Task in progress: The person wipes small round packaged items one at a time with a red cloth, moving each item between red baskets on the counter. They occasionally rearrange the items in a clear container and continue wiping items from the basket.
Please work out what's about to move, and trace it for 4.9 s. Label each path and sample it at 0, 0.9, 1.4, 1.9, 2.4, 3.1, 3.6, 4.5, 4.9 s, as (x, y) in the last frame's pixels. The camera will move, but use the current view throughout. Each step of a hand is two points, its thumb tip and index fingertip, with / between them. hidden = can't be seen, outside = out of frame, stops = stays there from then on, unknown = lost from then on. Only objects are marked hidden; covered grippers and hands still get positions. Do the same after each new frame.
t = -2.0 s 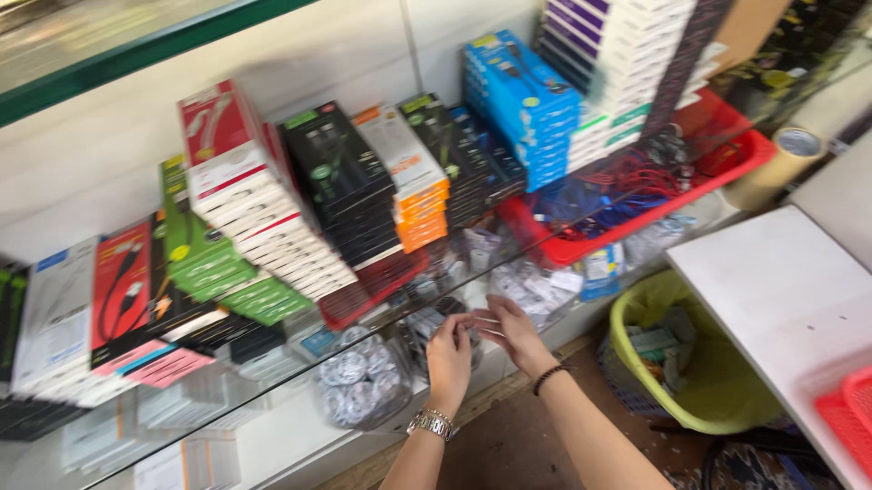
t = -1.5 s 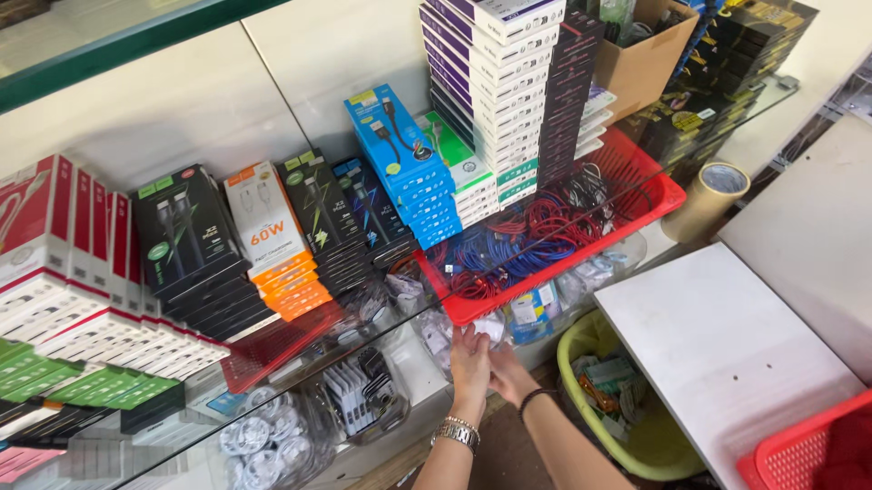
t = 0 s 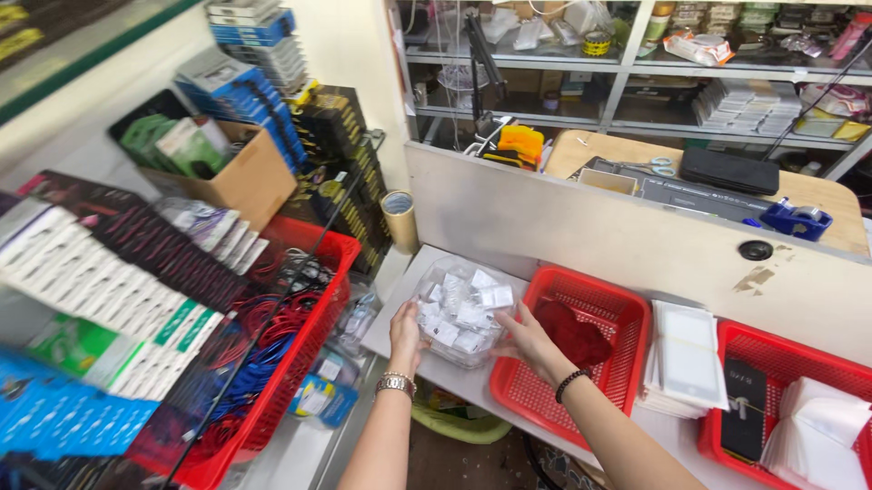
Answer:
clear plastic container of packaged items: (463, 312) (496, 308) stops
red cloth: (572, 335) (594, 324) (609, 284) (636, 302) (654, 312) (622, 275) (684, 285) (670, 319) (601, 292)
small white item in clear wrap: hidden (527, 287) (568, 289) (605, 287) (630, 304) (635, 302) (628, 308) (612, 326) (612, 326)
left hand: (414, 299)/(420, 292) (518, 309)/(510, 293) (560, 316)/(572, 300) (603, 310)/(605, 285) (602, 315)/(608, 295) (614, 316)/(621, 291) (592, 312)/(592, 308) (509, 277)/(495, 274) (501, 285)/(490, 279)
right hand: (501, 315)/(515, 300) (596, 329)/(607, 311) (598, 280)/(630, 266) (631, 300)/(654, 287) (671, 309)/(654, 299) (631, 278)/(637, 271) (677, 292)/(702, 290) (673, 323)/(683, 318) (605, 298)/(620, 286)

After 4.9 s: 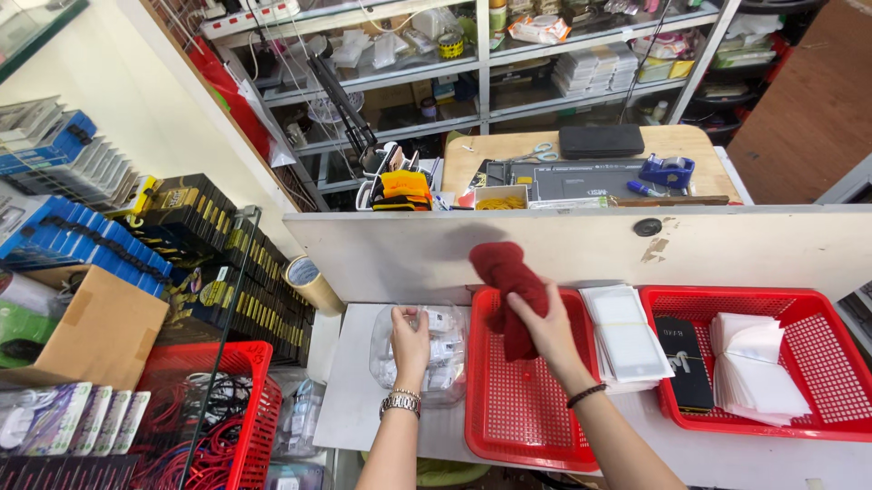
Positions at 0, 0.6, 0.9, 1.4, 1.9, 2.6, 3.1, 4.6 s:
red cloth: (511, 293) (431, 287) (512, 282) (539, 285) (540, 292) (609, 307) (593, 315) (535, 282)
small white item in clear wrap: (411, 320) (446, 313) (465, 310) (504, 324) (503, 302) (506, 327) hidden hidden
left hand: (424, 312)/(412, 309) (429, 319)/(426, 297) (440, 304)/(457, 293) (484, 298)/(517, 325) (483, 312)/(465, 295) (523, 318)/(517, 318) (540, 312)/(524, 303) (514, 316)/(518, 262)
right hand: (516, 297)/(526, 279) (436, 296)/(449, 275) (516, 272)/(521, 263) (532, 292)/(540, 261) (535, 288)/(555, 272) (610, 305)/(618, 296) (594, 313)/(598, 303) (544, 277)/(550, 262)

